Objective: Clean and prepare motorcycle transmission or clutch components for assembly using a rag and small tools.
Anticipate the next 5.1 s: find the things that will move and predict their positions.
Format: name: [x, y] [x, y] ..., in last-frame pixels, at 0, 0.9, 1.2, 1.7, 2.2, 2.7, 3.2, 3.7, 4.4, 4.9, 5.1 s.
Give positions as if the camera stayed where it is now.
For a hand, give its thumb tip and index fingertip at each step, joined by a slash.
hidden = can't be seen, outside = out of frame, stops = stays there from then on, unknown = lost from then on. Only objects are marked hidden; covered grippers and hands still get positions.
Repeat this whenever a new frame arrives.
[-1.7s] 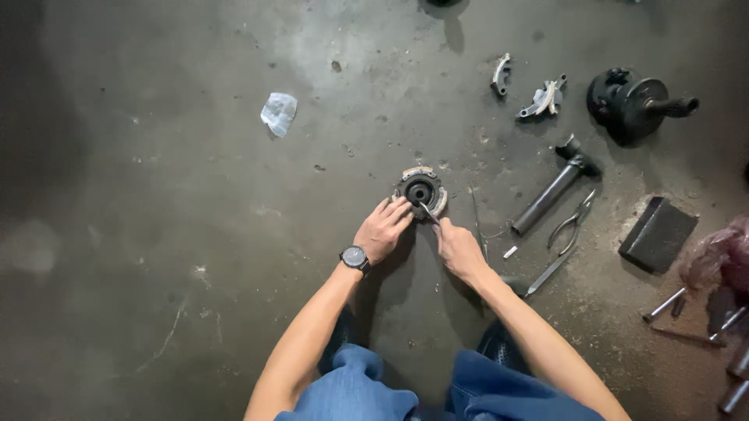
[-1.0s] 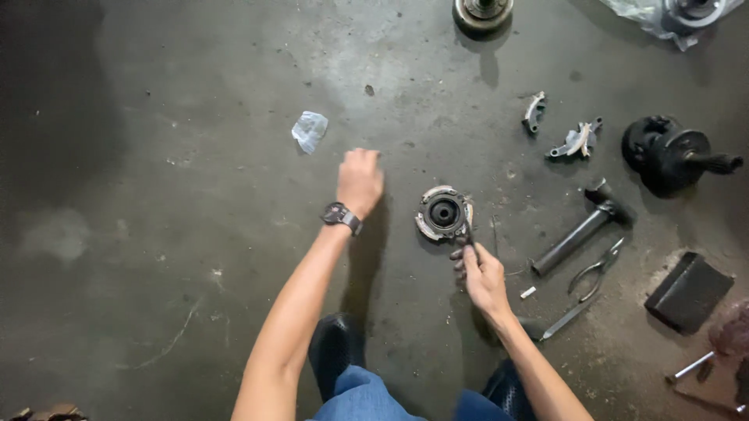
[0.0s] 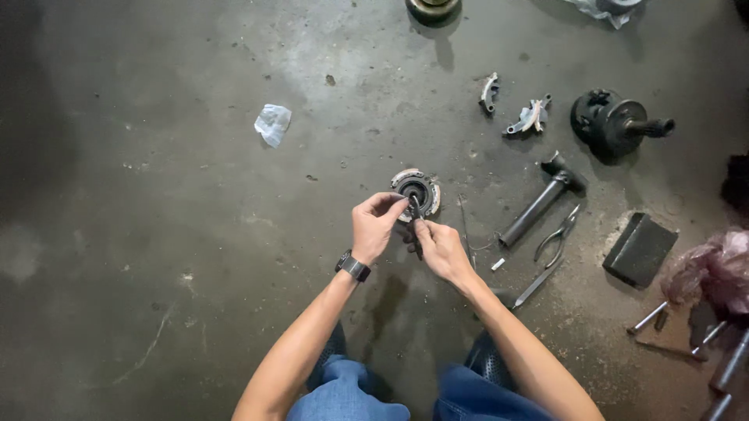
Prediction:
dark-handled pliers: [418, 214] [421, 212] [421, 212] [420, 215] [451, 232] [451, 233] [462, 230] [462, 218] [448, 209] [517, 208] [486, 209]
left hand: [403, 202]/[402, 197] [411, 206]/[409, 199] [409, 206]/[407, 200] [406, 209]/[403, 205] [413, 218]/[404, 177] [417, 221]/[415, 218] [419, 266]/[412, 254] [408, 221]/[403, 187] [414, 223]/[414, 172] [407, 220]/[417, 169] [405, 226]/[402, 180]
right hand: [418, 222]/[420, 235] [421, 222]/[422, 231] [420, 223]/[425, 231] [424, 223]/[425, 234] [447, 238]/[443, 246] [448, 242]/[437, 245] [454, 239]/[448, 245] [450, 230]/[447, 235] [427, 224]/[430, 226] [519, 201]/[500, 210] [469, 217]/[468, 210]

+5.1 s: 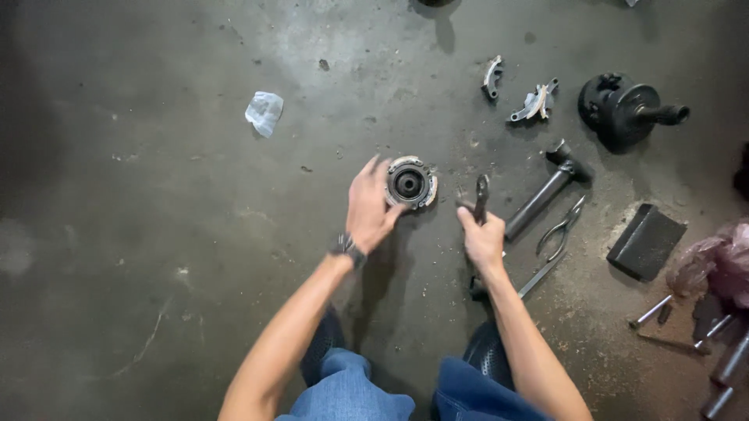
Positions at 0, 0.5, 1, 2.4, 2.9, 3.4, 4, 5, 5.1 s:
dark-handled pliers: [481, 201] [445, 232] [432, 228] [430, 216] [428, 216] [428, 217] [427, 215] [435, 210] [435, 210]
left hand: [399, 219]/[395, 172] [409, 192]/[407, 195] [409, 195]/[405, 192] [366, 200]/[363, 191] [400, 193]/[394, 187] [413, 188]/[408, 185] [406, 204]/[408, 190] [401, 206]/[414, 194] [402, 207]/[415, 195]
right hand: [464, 210]/[463, 203] [444, 238]/[439, 255] [428, 235]/[431, 246] [424, 224]/[431, 233] [421, 223]/[428, 230] [419, 224]/[427, 232] [421, 222]/[429, 231] [438, 202]/[436, 212] [437, 202]/[435, 212]

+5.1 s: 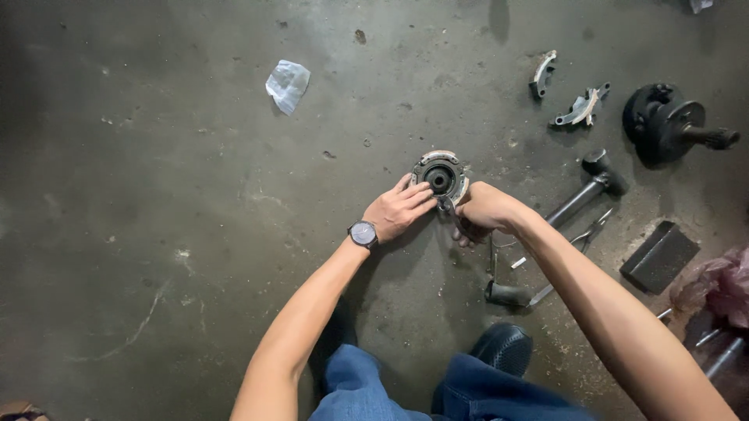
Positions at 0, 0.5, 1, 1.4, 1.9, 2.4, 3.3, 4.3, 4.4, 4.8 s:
round centrifugal clutch assembly: [439, 180] [438, 179] [440, 183] [433, 192] [433, 192] [432, 181] [426, 169] stops
dark-handled pliers: [454, 218] [453, 218] [456, 220] [449, 208] [435, 207] [489, 203] [442, 215] [446, 213] [445, 212] [440, 211]
left hand: [419, 210]/[434, 199] [420, 213]/[434, 199] [420, 210]/[433, 198] [384, 204]/[390, 187] [379, 183]/[385, 161] [408, 199]/[442, 156] [385, 166]/[381, 159] [439, 204]/[436, 195] [439, 206]/[437, 196] [423, 206]/[423, 198]
right hand: [458, 209]/[454, 219] [446, 203]/[452, 220] [456, 211]/[464, 225] [455, 220]/[459, 217] [444, 221]/[450, 221] [474, 210]/[467, 206] [440, 225]/[430, 231] [451, 220]/[452, 233] stops

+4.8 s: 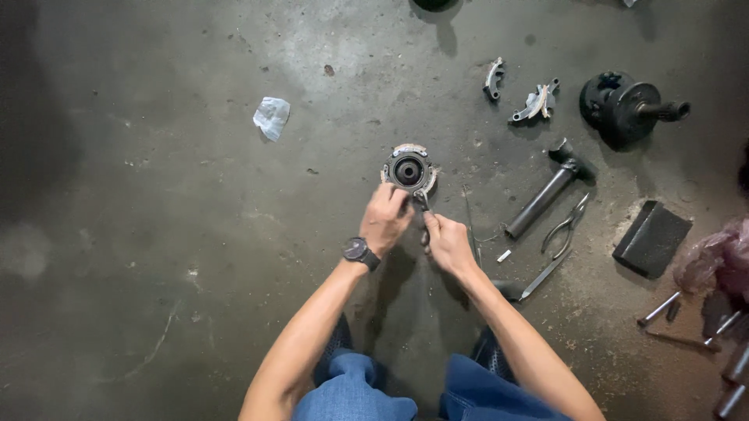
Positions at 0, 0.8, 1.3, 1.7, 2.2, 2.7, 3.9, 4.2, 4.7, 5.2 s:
dark-handled pliers: [424, 208] [440, 220] [435, 211] stops
left hand: [404, 202]/[402, 195] [412, 196]/[414, 146] [415, 197]/[411, 155] [417, 198]/[413, 152] [355, 194]/[349, 189] [372, 203]/[367, 195] [414, 189]/[411, 186] [413, 200]/[412, 190] [402, 198]/[408, 192] [399, 205]/[411, 192]
right hand: [429, 213]/[433, 227] [438, 226]/[443, 236] [433, 218]/[440, 227] [429, 218]/[436, 227] [430, 218]/[438, 227] [427, 219]/[436, 229] [422, 221]/[431, 229] [422, 220]/[432, 228] [428, 226]/[431, 233] [435, 199]/[435, 219]

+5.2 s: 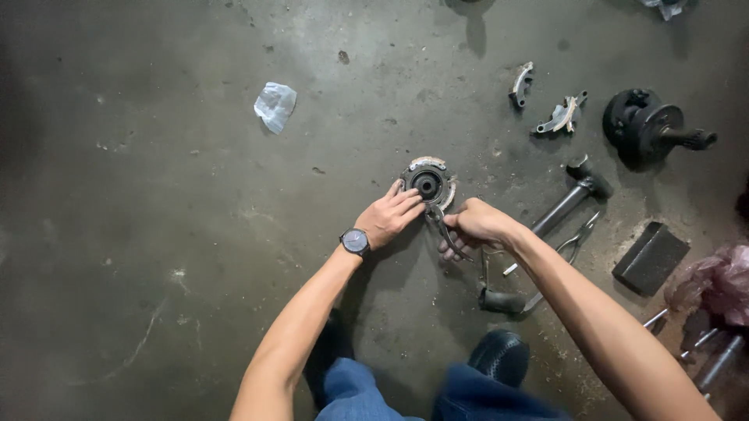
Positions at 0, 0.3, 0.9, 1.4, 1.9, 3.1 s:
round centrifugal clutch assembly: [427, 185] [429, 188] [431, 190] [432, 190] [428, 183] [427, 100]
dark-handled pliers: [444, 229] [446, 228] [449, 226] [449, 226] [453, 206] [450, 232]
left hand: [408, 216]/[422, 203] [410, 220]/[424, 207] [413, 223]/[426, 208] [415, 224]/[427, 209] [399, 216]/[399, 199] [425, 132]/[429, 60]
right hand: [448, 215]/[445, 235] [449, 214]/[447, 233] [448, 218]/[449, 228] [446, 217]/[450, 232] [456, 220]/[457, 210] [457, 220]/[460, 210]

